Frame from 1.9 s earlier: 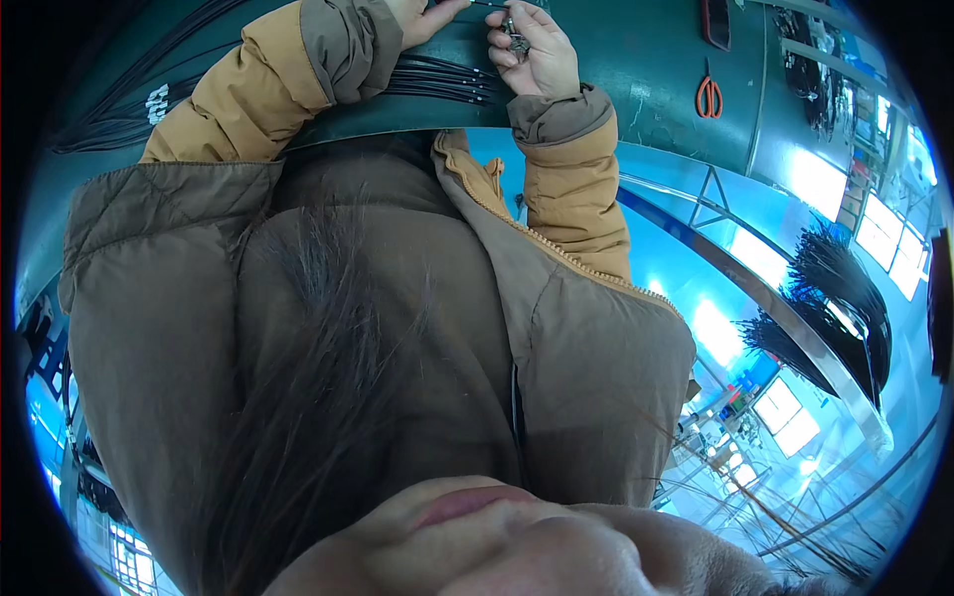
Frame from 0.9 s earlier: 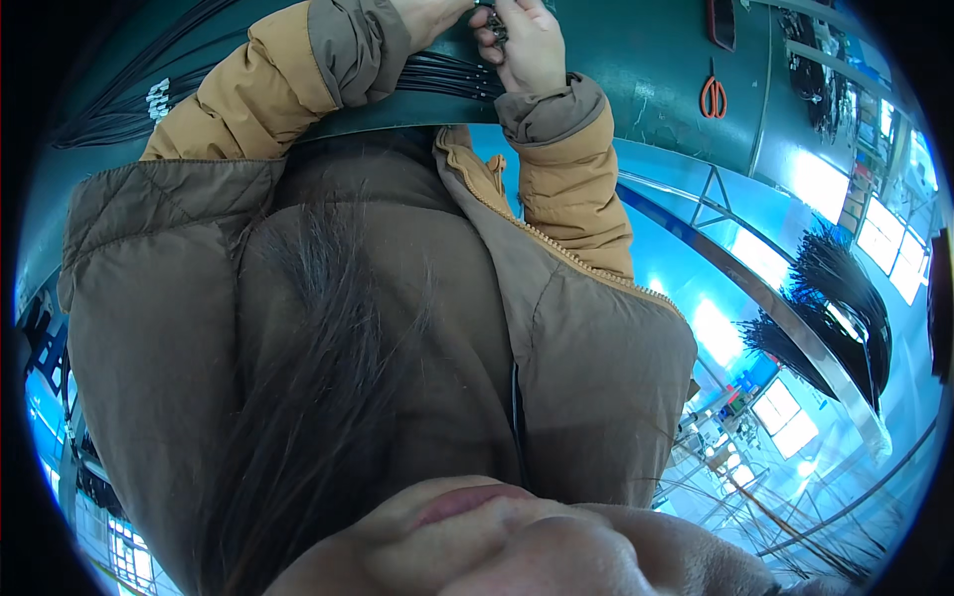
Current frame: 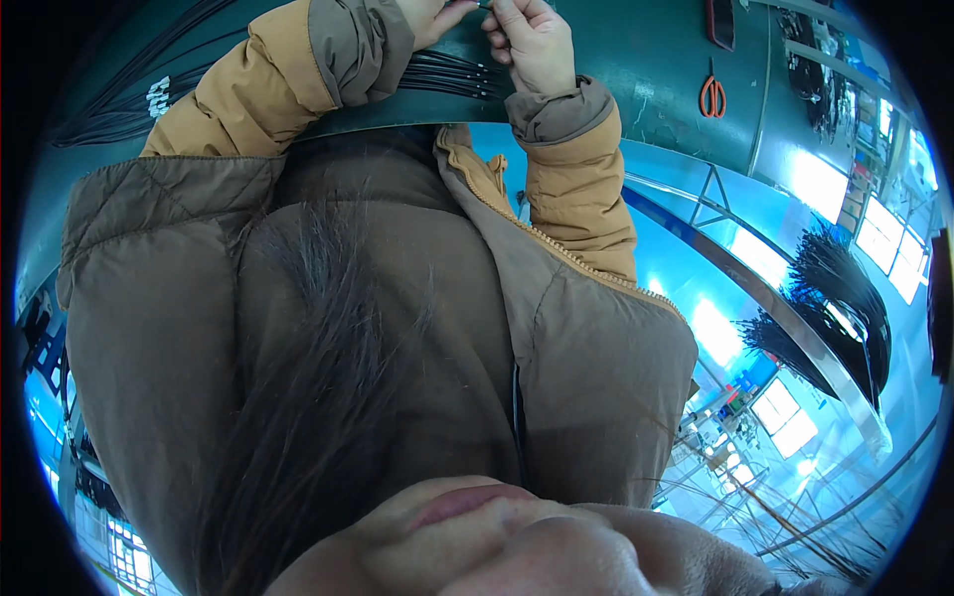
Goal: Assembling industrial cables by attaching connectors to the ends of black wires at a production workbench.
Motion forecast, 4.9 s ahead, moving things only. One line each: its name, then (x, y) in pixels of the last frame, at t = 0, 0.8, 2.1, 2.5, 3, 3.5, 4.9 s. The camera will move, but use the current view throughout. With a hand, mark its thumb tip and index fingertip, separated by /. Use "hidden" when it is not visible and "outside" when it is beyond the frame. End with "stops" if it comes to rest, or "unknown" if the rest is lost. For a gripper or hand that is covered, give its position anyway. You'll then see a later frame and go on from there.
handful of small metal connectors: hidden hidden (539, 32) (538, 31) (530, 42) (529, 51) (496, 33)
thin black cable: (480, 4) outside (440, 50) stops
left hand: (471, 2)/outside outside outside outside outside (436, 3)/outside (463, 5)/outside
right hand: (500, 2)/(493, 12) outside/(501, 7) (537, 7)/outside outside/(528, 5) (529, 5)/(520, 4) (515, 10)/(507, 10) outside

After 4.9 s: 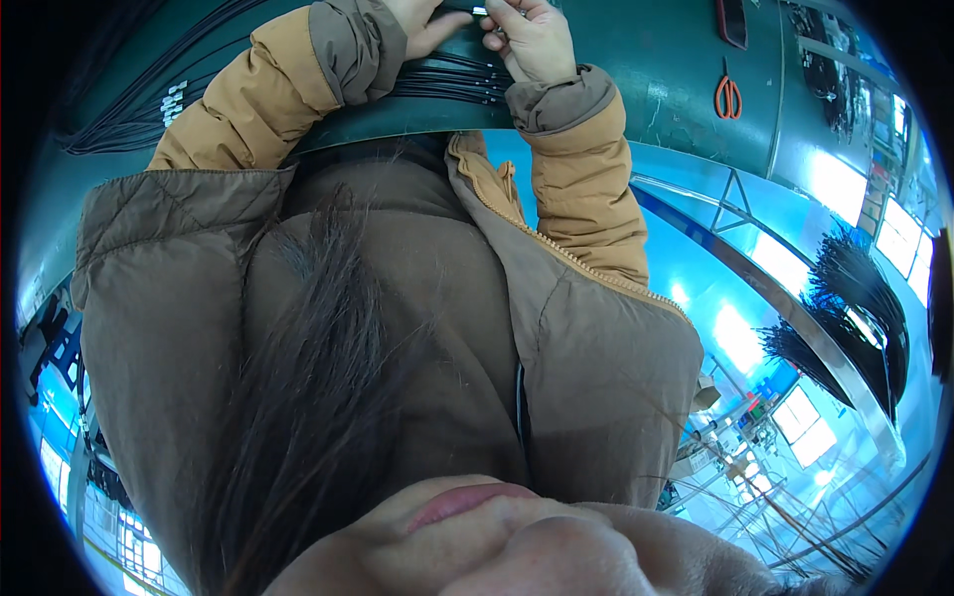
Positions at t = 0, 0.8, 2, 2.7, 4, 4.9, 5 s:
handful of small metal connectors: (502, 37) (528, 45) hidden hidden (549, 47) (540, 43) (540, 43)
thin black cable: (459, 7) (484, 5) outside (285, 29) (418, 50) stops
thin black cable: hidden hidden hidden hidden (458, 11) (485, 5) (485, 4)
left hand: (466, 10)/outside (469, 0)/outside outside (195, 62)/(195, 60) (414, 3)/outside outside outside
right hand: outside outside/(508, 13) (498, 2)/(490, 9) (518, 14)/(518, 19) (540, 6)/(531, 12) (545, 6)/(533, 1) (545, 6)/(534, 1)

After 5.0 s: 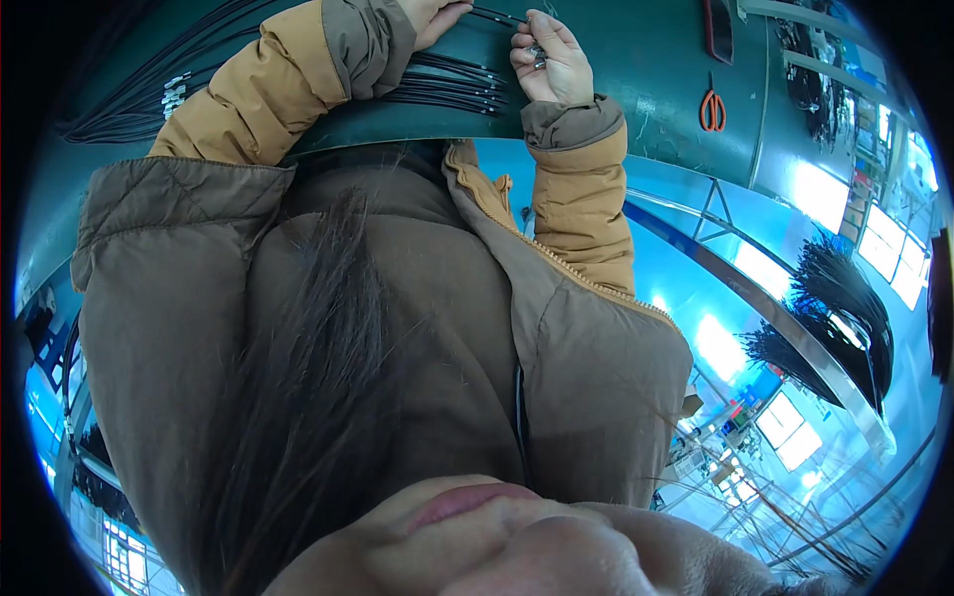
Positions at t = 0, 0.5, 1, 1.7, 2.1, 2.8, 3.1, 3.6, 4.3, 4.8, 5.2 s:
handful of small metal connectors: (537, 57) (532, 57) (530, 55) (534, 63) (535, 66) (545, 60) (549, 64) (557, 71) (566, 80) (555, 75) (548, 71)
thin black cable: (486, 10) (486, 12) (488, 11) (491, 16) (496, 26) (482, 25) (487, 23) (321, 27) (466, 38) stops
thin black cable: (486, 16) hidden hidden hidden hidden hidden hidden (349, 4) (349, 4) (476, 11) (472, 12)
left hand: (462, 7)/(459, 5) (460, 7)/(457, 4) (477, 11)/(474, 8) (478, 12)/(475, 7) (476, 22)/(474, 16) (486, 24)/(490, 10) (502, 29)/(501, 22) (226, 48)/(224, 45) (234, 31)/(244, 9) (453, 9)/(449, 2) (448, 13)/(450, 7)
right hand: (544, 20)/(533, 15) (528, 20)/(519, 13) (539, 16)/(510, 4) (540, 23)/(521, 20) (532, 21)/(521, 23) (536, 18)/(526, 27) (520, 28)/(515, 26) (521, 37)/(519, 42) (556, 48)/(540, 40) (533, 47)/(529, 48) (534, 47)/(532, 51)

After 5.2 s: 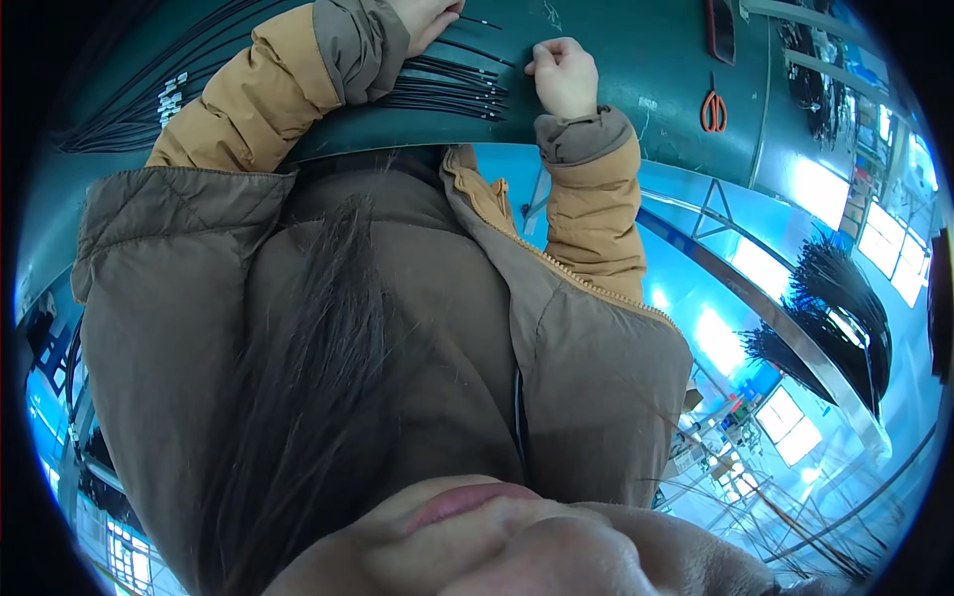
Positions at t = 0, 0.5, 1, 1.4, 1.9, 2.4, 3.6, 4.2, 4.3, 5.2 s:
handful of small metal connectors: (548, 73) (537, 68) (528, 68) (528, 65) (525, 65) hidden hidden (524, 43) hidden hidden
thin black cable: (471, 19) (485, 22) (480, 20) (484, 22) (481, 19) (472, 24) (472, 21) (456, 22) (452, 23) (409, 1)
left hand: (447, 14)/(448, 8) (463, 19)/(465, 13) (460, 17)/(461, 11) (464, 17)/(464, 11) (461, 16)/(455, 14) (462, 21)/(467, 13) (468, 22)/(466, 13) (461, 23)/(462, 17) (467, 30)/(471, 21) outside
right hand: (534, 48)/(531, 51) (525, 30)/(510, 20) (515, 29)/(499, 24) (535, 23)/(526, 20) (518, 22)/(512, 19) (489, 6)/(479, 29) (500, 24)/(499, 38) (480, 25)/(492, 21) (473, 22)/(476, 23) (513, 14)/(510, 16)

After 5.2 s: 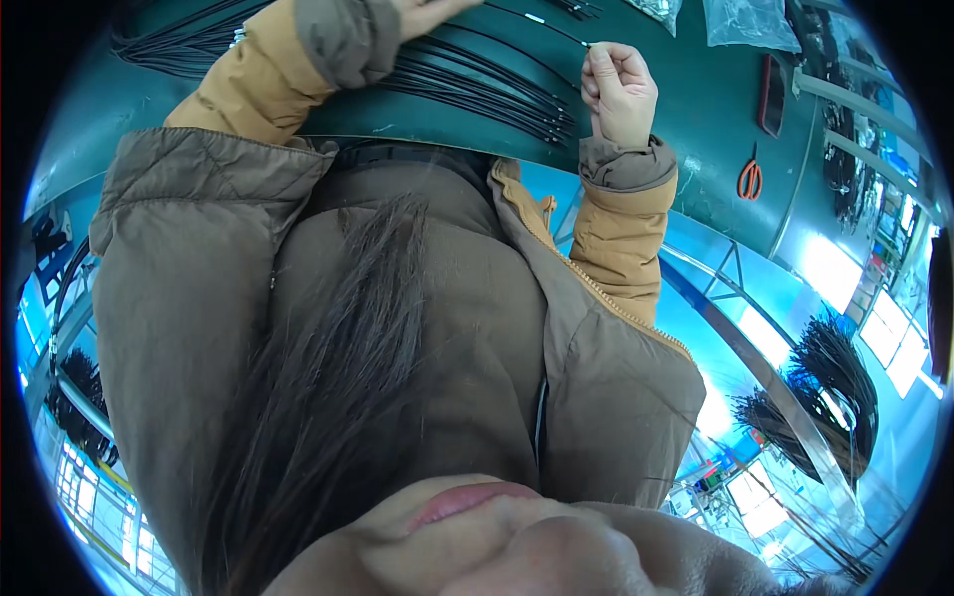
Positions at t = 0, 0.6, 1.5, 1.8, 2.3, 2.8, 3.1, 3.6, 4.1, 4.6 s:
thin black cable: (507, 10) (506, 15) (428, 14) (411, 19) (532, 81) stops
left hand: outside outside (238, 21)/(245, 11) (237, 34)/(247, 25) outside (542, 35)/(540, 26) (544, 32)/(539, 25) (539, 35)/(536, 30) (530, 53)/(540, 43) (558, 42)/(556, 39)
right hand: (594, 49)/(590, 50) (607, 64)/(606, 69) (582, 74)/(586, 80) (571, 87)/(576, 94) (608, 57)/(600, 47) (613, 58)/(604, 53) (603, 61)/(594, 50) (584, 64)/(588, 57) (570, 53)/(562, 54) (596, 63)/(586, 50)

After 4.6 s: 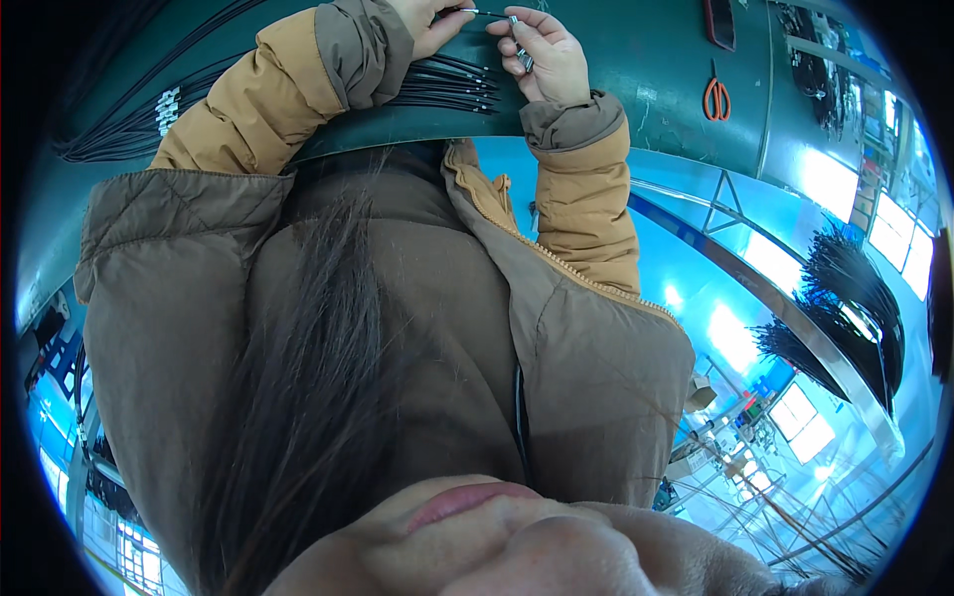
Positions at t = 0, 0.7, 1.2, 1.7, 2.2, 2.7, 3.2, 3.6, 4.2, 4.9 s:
handful of small metal connectors: (523, 58) (525, 64) hidden hidden hidden (548, 61) (527, 48) (525, 52) (511, 47) (513, 50)
thin black cable: (486, 13) (487, 15) (477, 28) (466, 11) (328, 34) (363, 38) hidden hidden hidden hidden
thin black cable: hidden hidden hidden hidden hidden hidden (455, 23) (474, 10) stops
left hand: (465, 11)/(462, 9) (465, 14)/(463, 10) (459, 34)/(466, 24) (431, 7)/(427, 0) (173, 87)/(175, 79) outside (434, 22)/(431, 7) (453, 10)/(446, 3) (455, 10)/(442, 6) (459, 13)/(450, 9)
right hand: (516, 21)/(503, 11) (522, 20)/(514, 24) (482, 16)/(482, 25) (506, 16)/(503, 27) (495, 29)/(501, 42) (534, 33)/(525, 24) (524, 6)/(507, 22) (531, 7)/(506, 11) (520, 4)/(500, 10) (480, 5)/(478, 10)

